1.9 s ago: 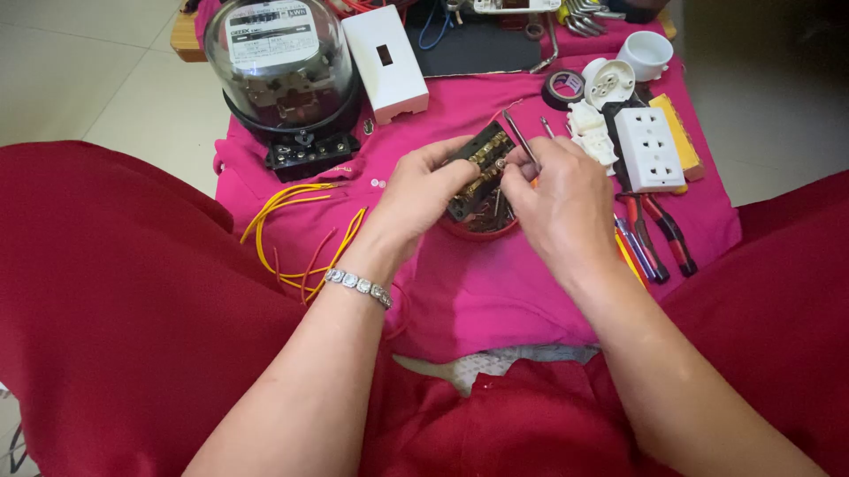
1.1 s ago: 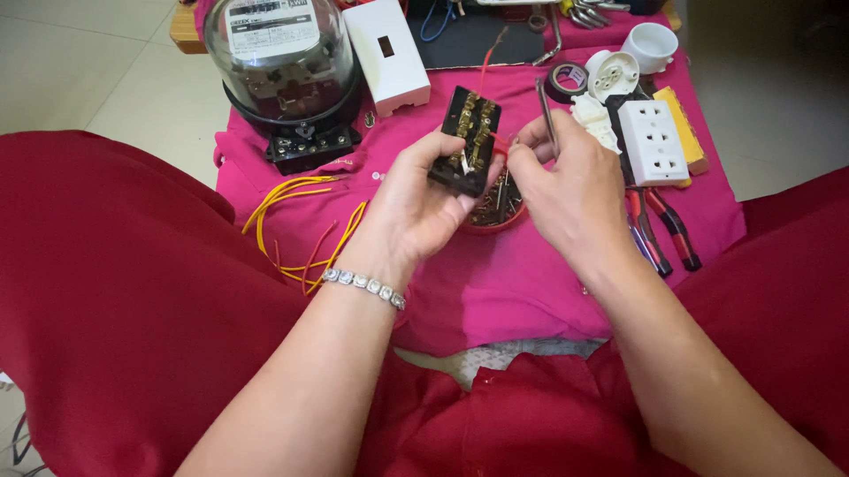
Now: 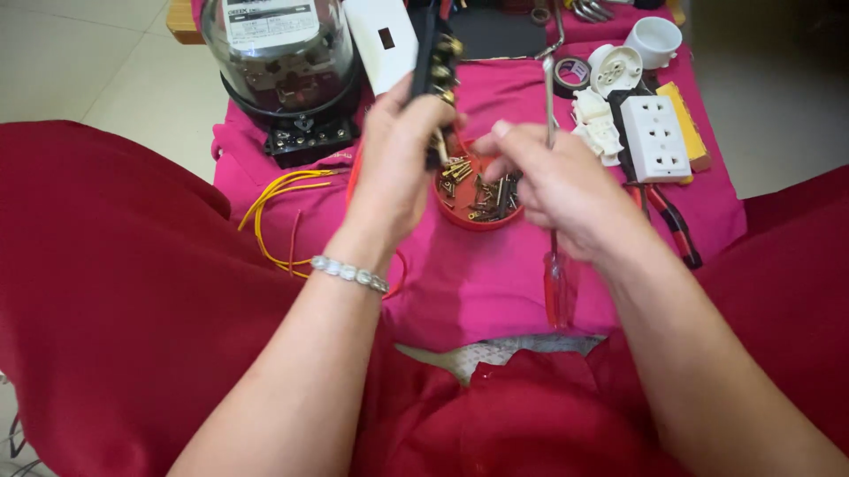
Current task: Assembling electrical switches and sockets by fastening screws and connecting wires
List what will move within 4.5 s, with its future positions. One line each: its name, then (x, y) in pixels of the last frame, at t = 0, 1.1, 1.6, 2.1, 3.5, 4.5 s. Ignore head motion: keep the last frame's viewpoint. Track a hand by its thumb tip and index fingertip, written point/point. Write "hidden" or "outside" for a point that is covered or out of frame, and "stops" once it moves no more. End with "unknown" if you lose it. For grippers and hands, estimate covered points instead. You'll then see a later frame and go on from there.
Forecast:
black switch base with brass terminals: (435, 82) (406, 89) (405, 115) (430, 121) (492, 96) (511, 91)
red-handled screwdriver: (553, 219) (510, 241) (513, 243) (576, 207) hidden hidden
long red wire: (353, 179) (442, 111) (442, 122) (467, 132) (364, 156) (323, 163)
left hand: (442, 109)/(458, 92) (420, 100)/(416, 92) (404, 106)/(421, 93) (446, 134)/(439, 125) (407, 86)/(426, 75) (440, 100)/(459, 112)
right hand: (500, 126)/(477, 150) (466, 151)/(453, 177) (463, 150)/(454, 182) (558, 134)/(588, 129) (492, 143)/(515, 119) (496, 145)/(543, 101)

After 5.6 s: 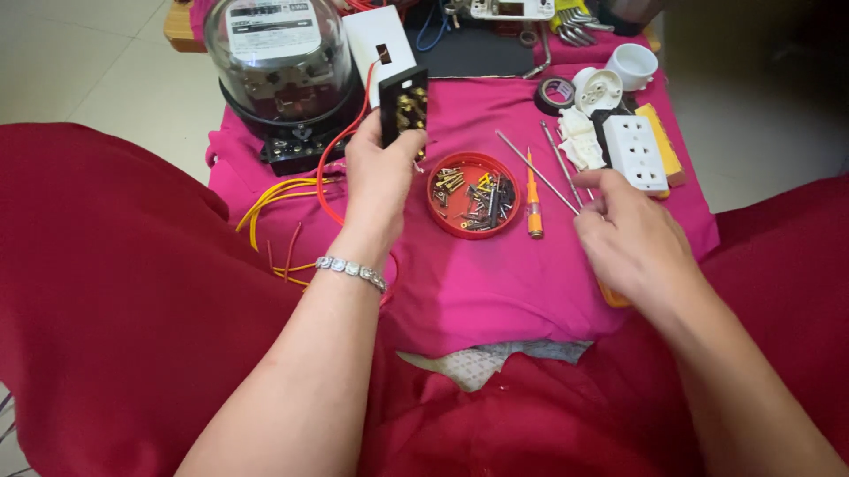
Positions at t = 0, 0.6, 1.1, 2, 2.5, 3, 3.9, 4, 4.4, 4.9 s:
red-handled screwdriver: (564, 200) (508, 221) (506, 216) (498, 218) stops
right hand: (588, 220)/(576, 190) (522, 254)/(512, 219) (522, 251)/(511, 218) (523, 228)/(510, 221) (512, 239)/(521, 242) (514, 243)/(532, 242) (519, 241)/(529, 243) (530, 224)/(522, 246) (519, 236)/(520, 243) (523, 234)/(515, 244)

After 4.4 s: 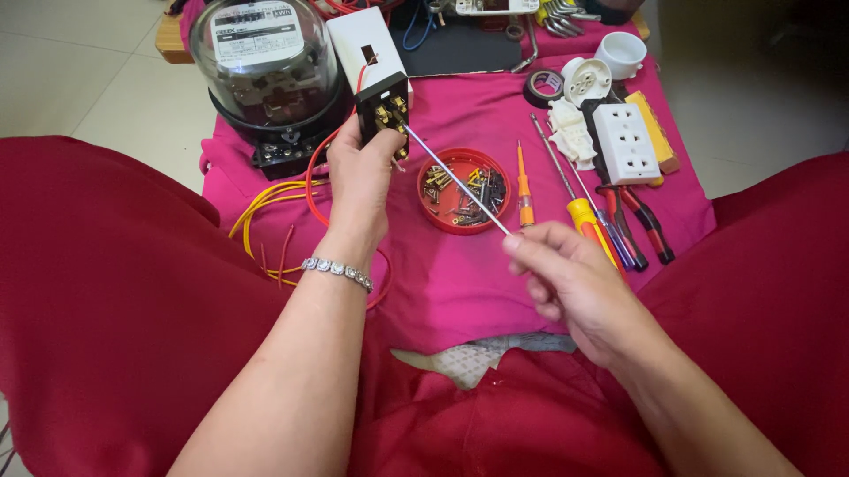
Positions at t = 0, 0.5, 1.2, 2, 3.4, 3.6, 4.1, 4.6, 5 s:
black switch base with brass terminals: (383, 114) (387, 116) (397, 115) (428, 114) (623, 82) (635, 66) (622, 87) stops
red-handled screwdriver: (488, 213) (489, 216) (495, 220) (531, 208) stops
left hand: (404, 140)/(400, 123) (405, 140)/(401, 125) (414, 142)/(412, 131) (389, 91)/(407, 104) (405, 125)/(413, 115) (407, 126)/(412, 117) (407, 127)/(413, 116) (412, 134)/(410, 126) (396, 133)/(384, 121)
right hand: (509, 237)/(512, 243) (513, 235)/(506, 244) (523, 230)/(498, 220) (533, 244)/(562, 194) (615, 85)/(607, 86) (626, 65)/(616, 68) (591, 70)/(596, 76) (576, 90)/(616, 88) (498, 117)/(496, 100)

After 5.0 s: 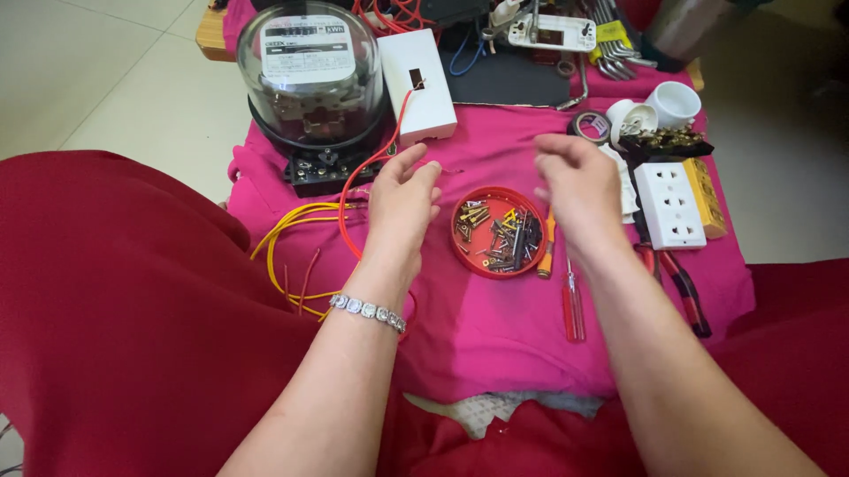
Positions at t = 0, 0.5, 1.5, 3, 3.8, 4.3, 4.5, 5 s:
white rectangular switch box: (417, 85) (417, 85) (420, 85) (540, 177) (484, 145) (472, 147) (470, 146) (488, 134)
small orange tester screwdriver: (548, 242) (548, 242) (548, 242) (548, 242) (548, 242) (548, 242) (548, 242) (567, 230)
left hand: (437, 166)/(423, 149) (418, 159)/(403, 142) (405, 148)/(370, 131) (530, 178)/(520, 164) (428, 142)/(477, 128) (466, 159)/(454, 139) (450, 151)/(449, 134) (438, 144)/(451, 134)
right hand: (541, 160)/(540, 140) (488, 179)/(478, 163) (405, 136)/(464, 66) (546, 227)/(548, 186) (577, 244)/(584, 226) (564, 241)/(558, 225) (560, 245)/(560, 226) (559, 250)/(563, 245)

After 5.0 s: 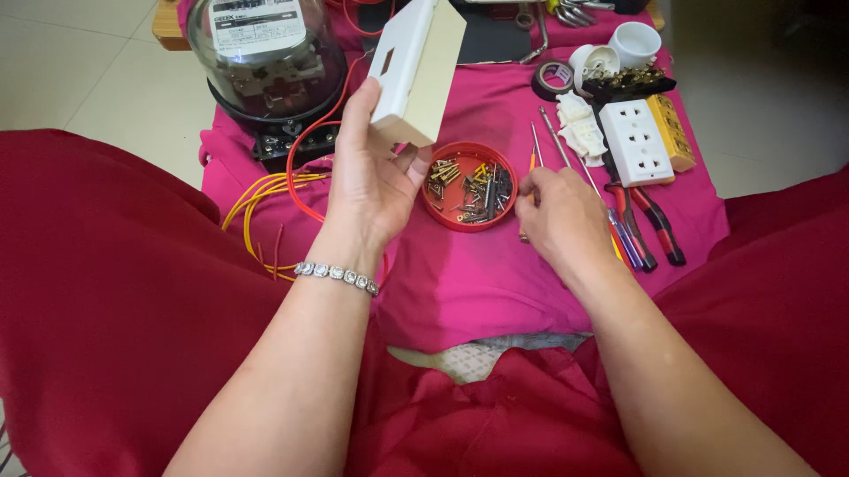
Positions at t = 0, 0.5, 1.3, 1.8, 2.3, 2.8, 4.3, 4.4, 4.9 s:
white rectangular switch box: (417, 72) (445, 91) (448, 127) (434, 135) (446, 127) (459, 138) (409, 121) (412, 121) (424, 98)
small orange tester screwdriver: (531, 179) (532, 155) (467, 161) (469, 168) (499, 168) (511, 161) (482, 188) (483, 192) (509, 206)
left hand: (369, 89)/(397, 88) (371, 91)/(416, 98) (388, 82)/(402, 115) (416, 92)/(403, 103) (457, 108)/(412, 63) (491, 127)/(429, 85) (398, 76)/(343, 47) (411, 79)/(355, 44) (462, 113)/(324, 42)
right hand: (526, 201)/(529, 196) (540, 176)/(535, 155) (468, 178)/(451, 141) (474, 191)/(455, 139) (493, 176)/(488, 103) (511, 178)/(505, 113) (486, 194)/(474, 150) (489, 198)/(472, 157) (501, 174)/(487, 132)

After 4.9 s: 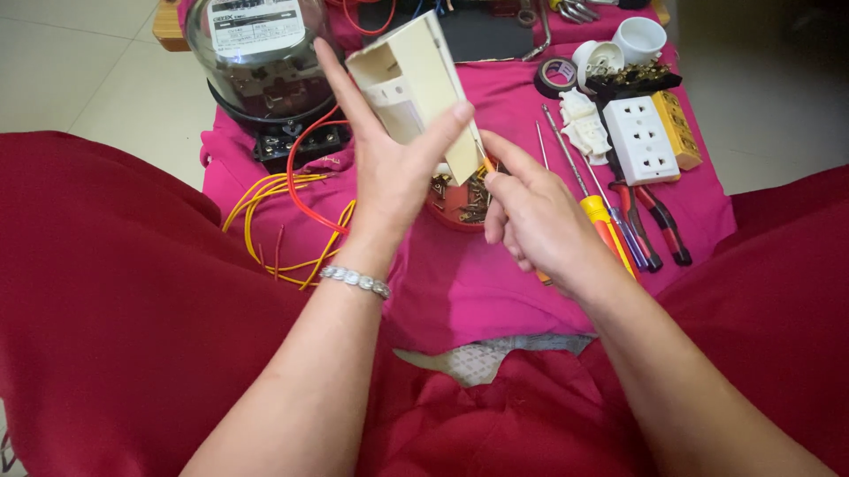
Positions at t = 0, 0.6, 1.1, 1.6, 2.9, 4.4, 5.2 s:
white rectangular switch box: (419, 101) (435, 93) (429, 103) (409, 95) (434, 112) (442, 92) (439, 94)
small orange tester screwdriver: (507, 207) (505, 235) (502, 256) (506, 193) (507, 211) (516, 240) (514, 232)
left hand: (458, 115)/(318, 47) (469, 147)/(381, 25) (478, 155)/(376, 58) (443, 118)/(320, 46) (461, 136)/(350, 68) (471, 151)/(370, 34) (471, 146)/(367, 32)
right hand: (497, 175)/(484, 133) (489, 188)/(458, 161) (490, 186)/(463, 165) (487, 168)/(476, 145) (505, 143)/(471, 167) (493, 179)/(476, 150) (493, 172)/(478, 142)

